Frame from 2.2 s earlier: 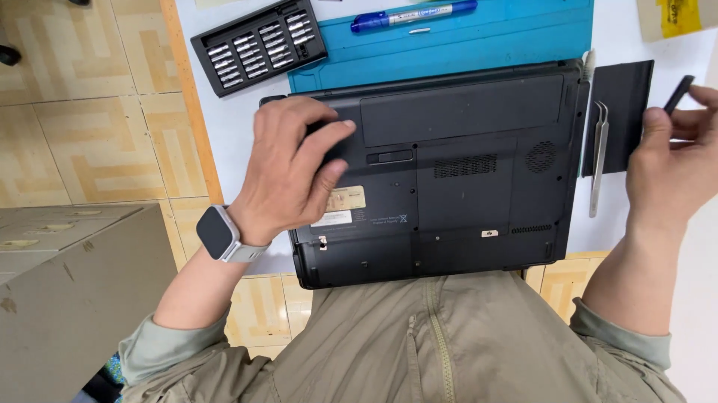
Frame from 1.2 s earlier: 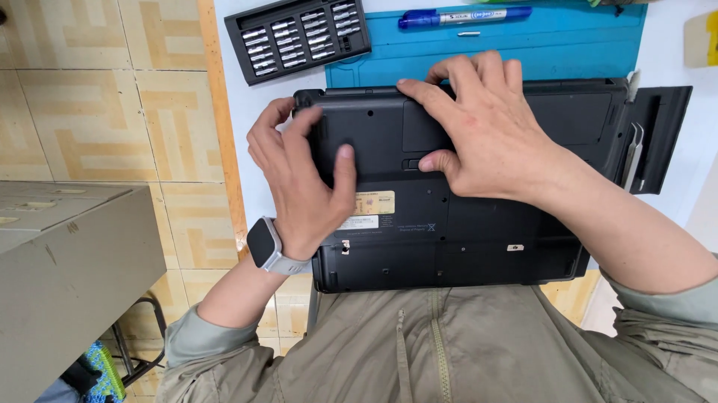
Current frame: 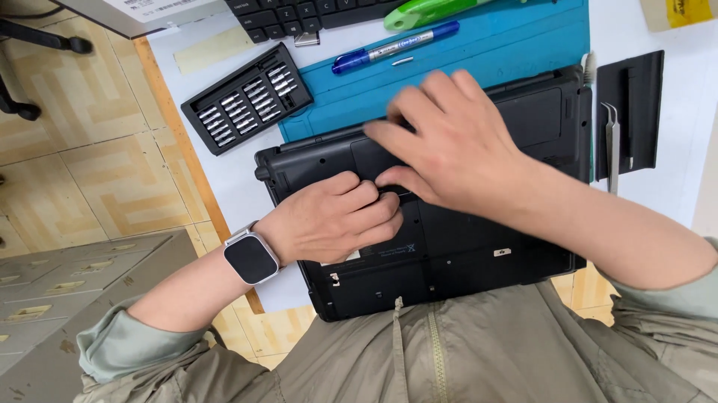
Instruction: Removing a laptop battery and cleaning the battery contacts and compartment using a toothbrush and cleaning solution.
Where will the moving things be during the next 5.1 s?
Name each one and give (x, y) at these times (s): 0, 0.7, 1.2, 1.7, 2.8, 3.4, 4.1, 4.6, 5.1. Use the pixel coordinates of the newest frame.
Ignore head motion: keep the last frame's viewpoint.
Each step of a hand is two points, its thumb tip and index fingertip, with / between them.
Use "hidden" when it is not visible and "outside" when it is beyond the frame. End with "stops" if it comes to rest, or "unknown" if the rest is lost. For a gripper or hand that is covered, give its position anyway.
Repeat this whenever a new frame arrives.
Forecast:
left hand: (375, 219)/(397, 214) (374, 222)/(399, 209) (366, 226)/(396, 209) (382, 207)/(400, 185) (322, 175)/(335, 174) (344, 219)/(379, 195) (338, 214)/(350, 209) (313, 211)/(329, 213) (288, 200)/(293, 195)
right hand: (365, 176)/(377, 125) (428, 222)/(408, 182) (420, 224)/(405, 182) (413, 227)/(405, 175) (413, 240)/(400, 176) (421, 201)/(409, 185) (402, 188)/(349, 125) (401, 169)/(375, 166) (409, 187)/(392, 171)

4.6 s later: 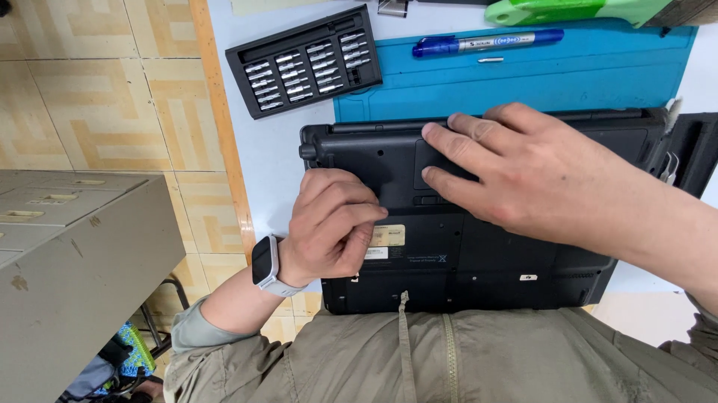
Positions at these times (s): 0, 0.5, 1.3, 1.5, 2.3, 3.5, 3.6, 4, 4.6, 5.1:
black precision screwdriver: (696, 157) (696, 157) (696, 157) (696, 157) (696, 157) (541, 182) (502, 192) (483, 188) (475, 189) (475, 190)
left hand: (366, 210)/(382, 215) (337, 192)/(345, 188) (344, 199)/(348, 183) (351, 205)/(352, 186) (410, 217)/(459, 200) (418, 210)/(453, 190) (417, 211)/(452, 188) (422, 208)/(449, 187) (424, 206)/(448, 186) (375, 167)/(388, 155)
right hand: (464, 181)/(436, 172) (466, 201)/(449, 179) (462, 211)/(444, 179) (463, 206)/(445, 176) (461, 201)/(474, 179) (552, 195)/(552, 174) (513, 192)/(522, 190) (504, 177)/(491, 186) (487, 174)/(499, 206) (495, 174)/(499, 209)

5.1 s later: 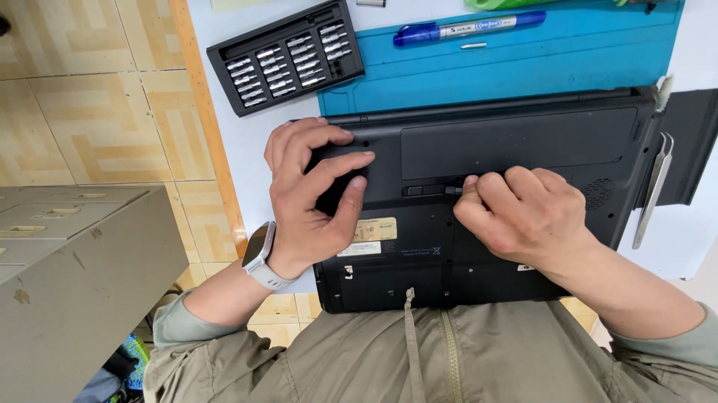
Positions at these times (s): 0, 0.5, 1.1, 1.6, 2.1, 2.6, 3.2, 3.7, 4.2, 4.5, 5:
black laptop battery: (516, 142) (516, 142) (516, 142) (525, 139) (542, 138) (534, 129) (532, 97) (584, 76) (520, 80) (523, 156) (519, 228)
black precision screwdriver: (462, 190) (460, 190) outside (674, 141) hidden hidden hidden hidden hidden hidden hidden
left hand: (359, 172)/(370, 160) (364, 176)/(373, 160) (421, 188)/(433, 138) (450, 173)/(474, 119) (449, 160)/(473, 149) (465, 142)/(483, 118) (458, 110)/(469, 64) (498, 100)/(474, 23) (435, 92)/(417, 40) (451, 188)/(415, 159) (438, 267)/(441, 222)
right hand: (481, 174)/(487, 208) (472, 177)/(480, 206) outside (687, 132)/(687, 130) (598, 166)/(637, 121) (666, 118)/(643, 103) (634, 108)/(629, 44) outside (689, 103)/(691, 18) (664, 182)/(674, 101) (619, 260)/(634, 198)

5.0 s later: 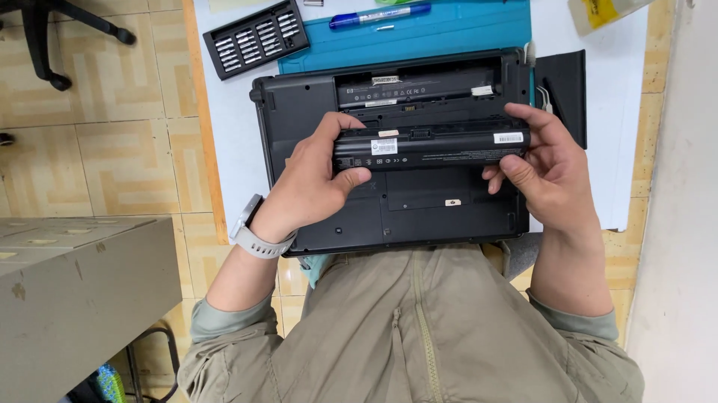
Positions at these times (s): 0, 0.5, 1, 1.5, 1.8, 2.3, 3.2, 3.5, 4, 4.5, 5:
black laptop battery: (431, 146) (430, 159) (432, 162) (423, 153) (417, 152) (414, 152) (409, 151) (410, 152) stops
white toothbrush: (531, 62) (531, 62) (531, 62) (531, 62) (531, 62) (531, 62) (639, 76) outside outside outside outside
flip-top solvent bottle with yellow label: (608, 11) (608, 11) (608, 11) (608, 11) (608, 11) (608, 11) (608, 11) (608, 11) outside (611, 7) (611, 7)
left hand: (365, 173)/(362, 132) (359, 178)/(354, 153) (385, 175)/(381, 156) (376, 168)/(375, 150) (364, 169)/(367, 152) (364, 166)/(364, 147) (361, 170)/(348, 152) (361, 171)/(349, 153) (365, 171)/(350, 154) stops
right hand: (504, 156)/(509, 109) (493, 166)/(504, 129) (505, 173)/(517, 148) unknown

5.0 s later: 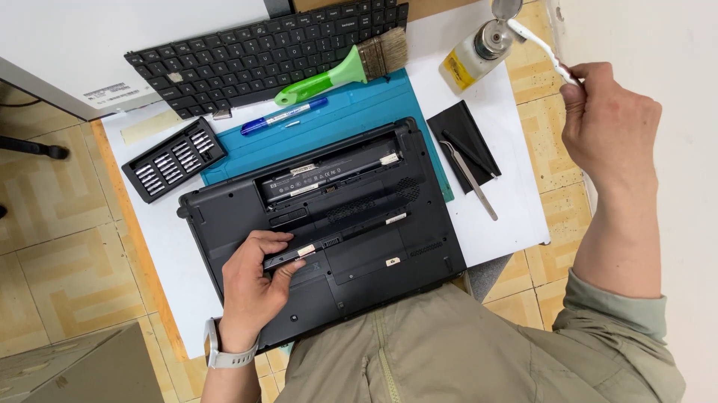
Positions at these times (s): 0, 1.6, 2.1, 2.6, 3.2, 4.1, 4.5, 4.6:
white toothbrush: (554, 60) (543, 74) (507, 94) (462, 119) (371, 242) (369, 252) (374, 253) (365, 253)
right hand: (574, 81)/(578, 75) (572, 90)/(567, 88) unknown

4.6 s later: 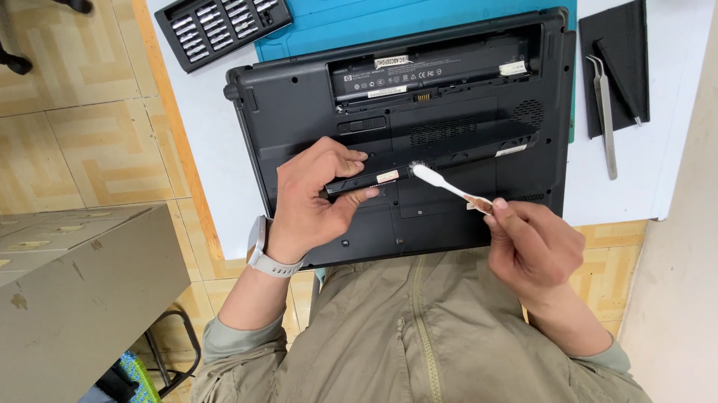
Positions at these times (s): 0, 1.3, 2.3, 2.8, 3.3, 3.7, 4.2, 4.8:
black laptop battery: (427, 162) (428, 166) (433, 165) (429, 166) (431, 162) (433, 164) (428, 166) (418, 145)
white toothbrush: (467, 197) (576, 154) (536, 154) (472, 173) (532, 159) (468, 168) (397, 178) (559, 137)
left hand: (379, 186)/(363, 173) (381, 183)/(358, 173) (382, 183)/(357, 177) (381, 182)/(357, 174) (380, 183)/(357, 167) (382, 184)/(360, 167) (380, 183)/(358, 167) (365, 166)/(348, 136)
right hand: (495, 205)/(492, 205) (653, 124)/(622, 152) (613, 119)/(586, 145) (521, 149)/(521, 162) (599, 143)/(575, 159) (519, 149)/(516, 167) (444, 150)/(455, 183) (583, 158)/(588, 162)

